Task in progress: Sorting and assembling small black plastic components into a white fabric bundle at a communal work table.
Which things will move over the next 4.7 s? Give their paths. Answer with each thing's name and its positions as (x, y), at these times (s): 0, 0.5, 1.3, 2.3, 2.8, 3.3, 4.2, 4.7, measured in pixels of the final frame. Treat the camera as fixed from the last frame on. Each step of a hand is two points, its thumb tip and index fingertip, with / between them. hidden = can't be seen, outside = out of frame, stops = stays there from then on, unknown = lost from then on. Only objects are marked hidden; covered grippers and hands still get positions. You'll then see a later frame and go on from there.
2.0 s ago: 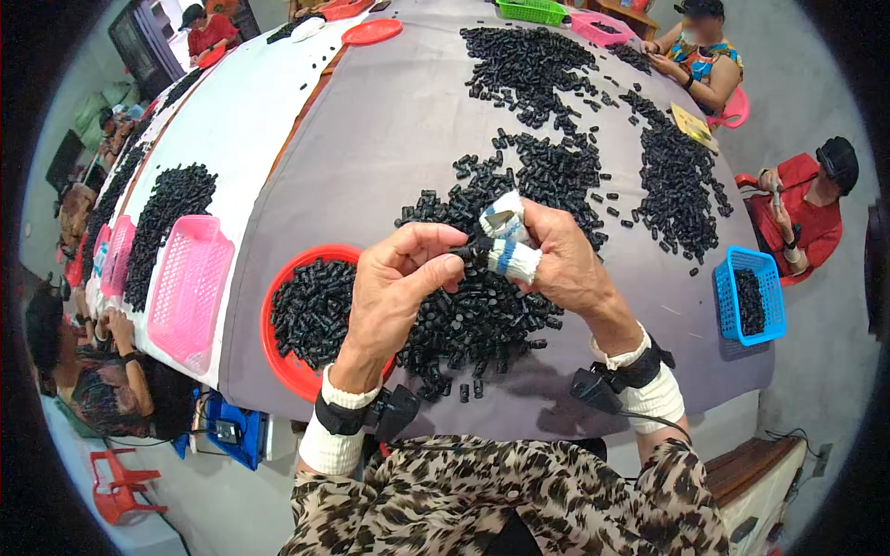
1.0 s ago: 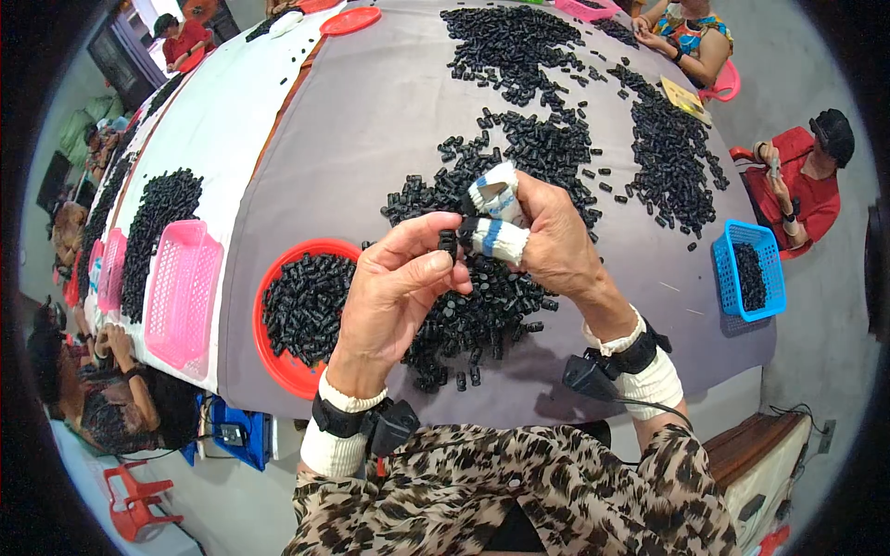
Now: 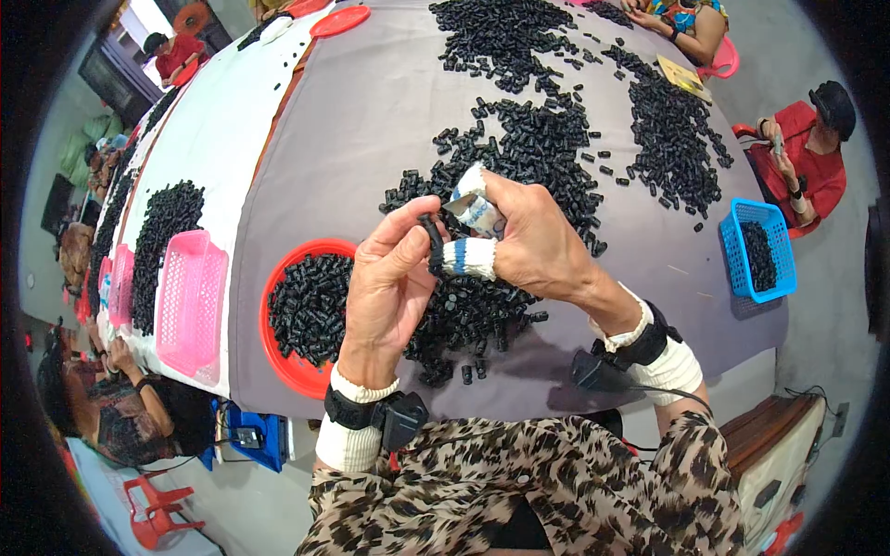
small blade with wrapped handle: (473, 211) (462, 218) (476, 218) (471, 224) (466, 229) (464, 230) (469, 242) (475, 235)
small black plastic piece: (431, 231) (433, 236) (441, 238) (442, 238) (447, 248) (449, 251) (455, 260) (456, 258)
left hand: (416, 231)/(432, 198) (410, 235)/(428, 203) (413, 224)/(428, 207) (416, 228)/(436, 210) (424, 232)/(445, 213) (428, 228)/(448, 212) (437, 237)/(454, 223) (436, 235)/(456, 220)
right hand: (442, 254)/(458, 214) (442, 263)/(466, 233) (446, 263)/(464, 229) (449, 260)/(464, 244) (442, 281)/(463, 246) (448, 280)/(467, 247) (458, 277)/(470, 255) (462, 284)/(474, 248)

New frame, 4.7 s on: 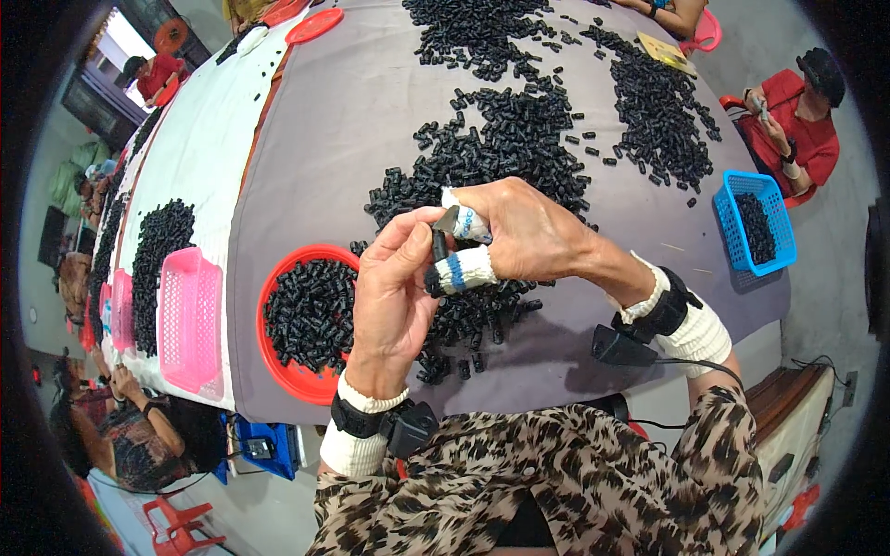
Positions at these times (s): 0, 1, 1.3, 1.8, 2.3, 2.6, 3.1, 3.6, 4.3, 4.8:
small blade with wrapped handle: (458, 221) (459, 224) (455, 217) (446, 210) (481, 189) (491, 203) (488, 208) (497, 213) (511, 224) (508, 228)
small black plastic piece: (439, 246) (436, 236) (433, 230) (383, 258) hidden hidden hidden hidden hidden hidden
left hand: (416, 223)/(437, 207) (417, 221)/(435, 204) (434, 235)/(434, 206) (373, 245)/(379, 225) (379, 273)/(376, 258) (429, 260)/(424, 244) (443, 243)/(441, 223) (433, 243)/(435, 218) (429, 235)/(439, 205) (423, 232)/(433, 202)
right hand: (448, 272)/(457, 235) (445, 264)/(451, 236) (438, 262)/(452, 230) (428, 254)/(448, 231) (468, 216)/(488, 210) (487, 227)/(499, 225) (467, 233)/(470, 216) (464, 242)/(460, 209) (471, 247)/(460, 213) (463, 255)/(457, 220)

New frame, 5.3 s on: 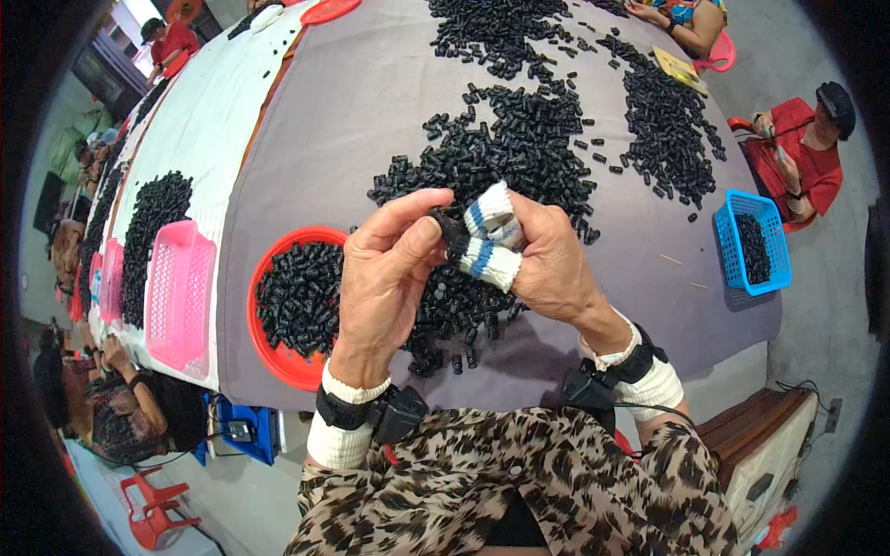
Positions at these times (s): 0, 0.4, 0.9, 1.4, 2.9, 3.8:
small blade with wrapped handle: (506, 231) (499, 231) (474, 214) (461, 220) (465, 229) (476, 222)
small black plastic piece: (446, 227) (443, 228) (445, 231) (445, 242) (452, 248) (455, 235)
left hand: (429, 221)/(440, 189) (428, 222)/(440, 191) (425, 221)/(443, 193) (427, 224)/(449, 198) (434, 232)/(453, 208) (441, 231)/(459, 210)
right hand: (458, 253)/(470, 226) (454, 250)/(471, 227) (443, 261)/(463, 229) (442, 268)/(456, 235) (455, 273)/(475, 241) (459, 271)/(480, 238)

